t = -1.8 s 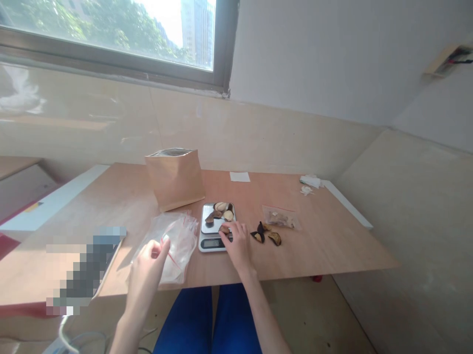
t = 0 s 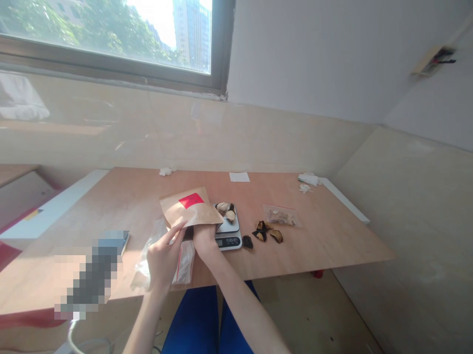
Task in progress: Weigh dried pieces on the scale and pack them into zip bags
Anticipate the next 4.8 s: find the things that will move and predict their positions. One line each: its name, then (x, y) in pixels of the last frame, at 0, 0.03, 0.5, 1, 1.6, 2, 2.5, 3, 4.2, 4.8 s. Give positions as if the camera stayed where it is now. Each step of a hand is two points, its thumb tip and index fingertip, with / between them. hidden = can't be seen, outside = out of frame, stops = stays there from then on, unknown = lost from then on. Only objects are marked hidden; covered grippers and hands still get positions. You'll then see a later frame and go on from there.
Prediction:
brown paper pouch: (190, 209) (190, 209) (190, 211) (190, 209) (179, 183) (176, 180) stops
clear zip bag with red seal: (177, 260) (177, 260) (177, 260) (177, 260) (177, 260) (177, 260) (177, 260) (177, 260) (199, 222) (191, 223)
left hand: (182, 229)/(184, 224) (182, 230)/(184, 224) (184, 233)/(185, 226) (183, 229)/(184, 224) (159, 175)/(147, 172) (176, 239)/(173, 238) (181, 254)/(184, 250) (179, 253)/(182, 248) (180, 226)/(179, 223) (180, 214)/(178, 220)
right hand: (196, 216)/(191, 205) (196, 215)/(191, 204) (192, 219)/(192, 208) (193, 227)/(189, 223) (229, 227)/(228, 219) (235, 260)/(225, 258) (229, 273)/(220, 273) (226, 272)/(218, 274) (222, 222)/(221, 221) (223, 217)/(230, 203)

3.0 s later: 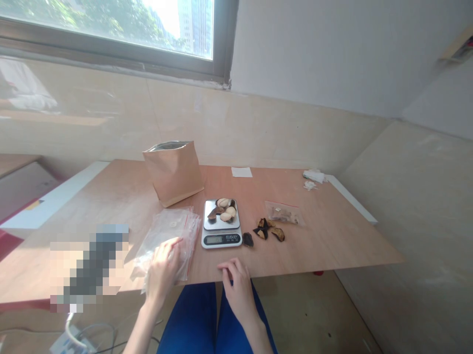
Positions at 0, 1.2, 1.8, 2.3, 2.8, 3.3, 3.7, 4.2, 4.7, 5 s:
clear zip bag with red seal: (170, 236) (198, 218) (189, 219) (192, 225) (193, 229) (190, 229) (187, 232) (189, 234) (193, 240) (190, 240)
pale rounded dried piece: (225, 216) hidden (229, 214) (237, 211) (207, 216) (192, 222) (191, 225) (190, 228) hidden hidden
cream dried piece with dark rim: (231, 211) (231, 211) (232, 209) (239, 208) (215, 220) hidden hidden hidden hidden hidden
brown dried piece: (213, 214) (213, 214) (213, 214) (213, 214) (213, 214) (213, 214) (213, 214) (214, 209) (198, 212) hidden
left hand: (177, 248)/(181, 243) (177, 222)/(177, 219) (178, 209)/(176, 215) (186, 214)/(184, 222) (187, 215)/(185, 222) (175, 219)/(174, 218) (174, 219)/(168, 225) (177, 219)/(170, 227) (182, 221)/(175, 227) (178, 222)/(173, 226)
right hand: (225, 269)/(217, 271) (222, 219)/(221, 218) (223, 213)/(231, 199) (235, 211)/(236, 205) (201, 222)/(205, 219) (215, 201)/(209, 194) (214, 208)/(213, 207) (218, 199)/(218, 200) (201, 209)/(191, 208) (192, 227)/(180, 221)

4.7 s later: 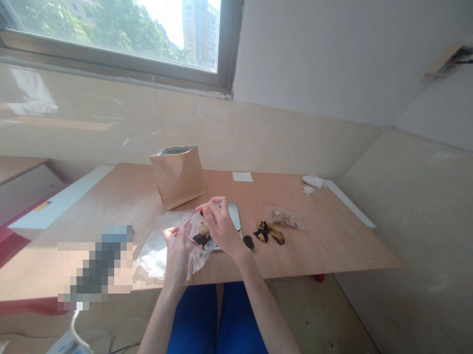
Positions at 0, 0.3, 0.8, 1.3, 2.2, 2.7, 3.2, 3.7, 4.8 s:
clear zip bag with red seal: (197, 240) (195, 239) (202, 237) (208, 253) (210, 263) (213, 263) (213, 258) (213, 254) (212, 259)
left hand: (187, 222)/(180, 228) (183, 223)/(178, 227) (183, 230)/(195, 225) (191, 232)/(196, 236) (178, 240)/(184, 244) (179, 241)/(184, 245) (184, 243)/(185, 243) (180, 240)/(184, 243) (187, 246)/(185, 249)
right hand: (205, 210)/(195, 210) (197, 227)/(186, 221) (200, 256)/(213, 224) (229, 245)/(230, 249) (242, 237)/(232, 239) (249, 237)/(241, 237) (253, 237)/(246, 237) (246, 239)/(243, 235) (237, 241)/(231, 236)

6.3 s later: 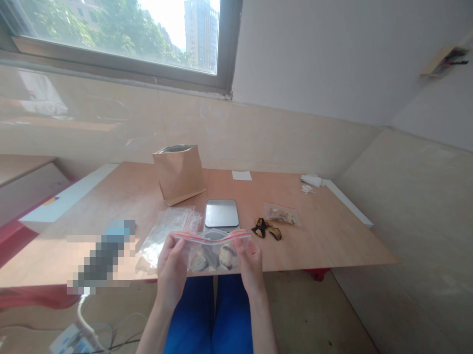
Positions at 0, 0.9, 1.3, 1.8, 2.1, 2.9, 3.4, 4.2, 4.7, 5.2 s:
clear zip bag with red seal: (211, 253) (213, 251) (214, 254) (221, 255) (218, 255) (219, 256) (218, 257) (220, 252) (222, 258) (287, 216)
left hand: (184, 237)/(189, 240) (194, 237)/(196, 230) (198, 241)/(198, 238) (203, 237)/(205, 234) (208, 240)/(208, 233) (213, 241)/(213, 239) (216, 243)/(214, 240) (216, 238)/(215, 234) (191, 232)/(205, 236) (233, 245)/(239, 241)
right hand: (235, 237)/(230, 235) (232, 238)/(229, 239) (233, 238)/(232, 239) (238, 238)/(237, 238) (230, 241)/(227, 237) (229, 239)/(225, 238) (223, 242)/(222, 246) (224, 236)/(220, 241) (250, 233)/(227, 248) (301, 198)/(298, 203)

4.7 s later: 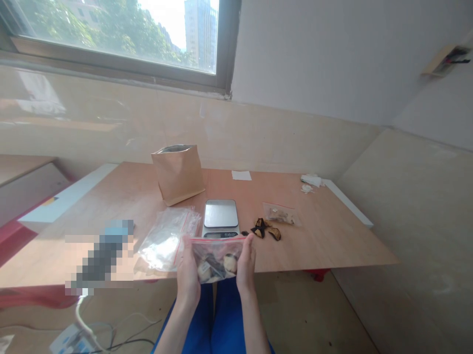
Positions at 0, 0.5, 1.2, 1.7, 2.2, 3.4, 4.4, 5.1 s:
clear zip bag with red seal: (217, 260) (284, 217) stops
bunch of black and orange dried pieces: (273, 232) (273, 232) (268, 227) (276, 220) (281, 205) (232, 203) (229, 212) (229, 212)
left hand: (190, 232)/(204, 237) (232, 245)/(238, 242) (246, 237)/(259, 229) (229, 213)/(231, 205) (257, 225)/(259, 220) (216, 237)/(218, 233) (198, 237)/(203, 235) (172, 163)/(170, 166)
right hand: (249, 234)/(226, 248) (301, 198)/(298, 203) (263, 227)/(263, 225) (270, 219)/(269, 223) (275, 203)/(269, 206) (232, 192)/(226, 199) (243, 217)/(234, 205) (229, 260)/(214, 256)

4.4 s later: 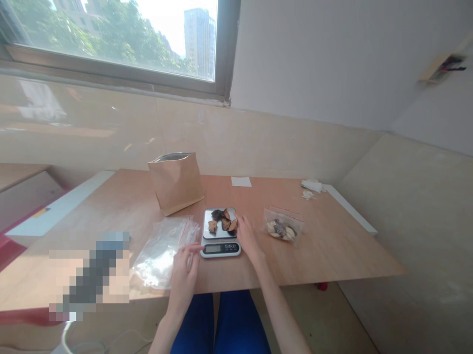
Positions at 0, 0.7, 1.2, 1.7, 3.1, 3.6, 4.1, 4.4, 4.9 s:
brown paper pouch: (177, 184) (181, 187) (189, 211) (187, 214) (178, 184) stops
small black dried piece: hidden hidden hidden hidden hidden (260, 237) (258, 239) (257, 236) (233, 214)
left hand: (196, 251)/(201, 248) (169, 173)/(167, 175) (177, 231)/(180, 225) (176, 232)/(177, 224) (200, 233)/(202, 227) (177, 250)/(181, 249) stops
right hand: (243, 226)/(233, 214) (229, 277)/(213, 273) (194, 230)/(191, 231) unknown

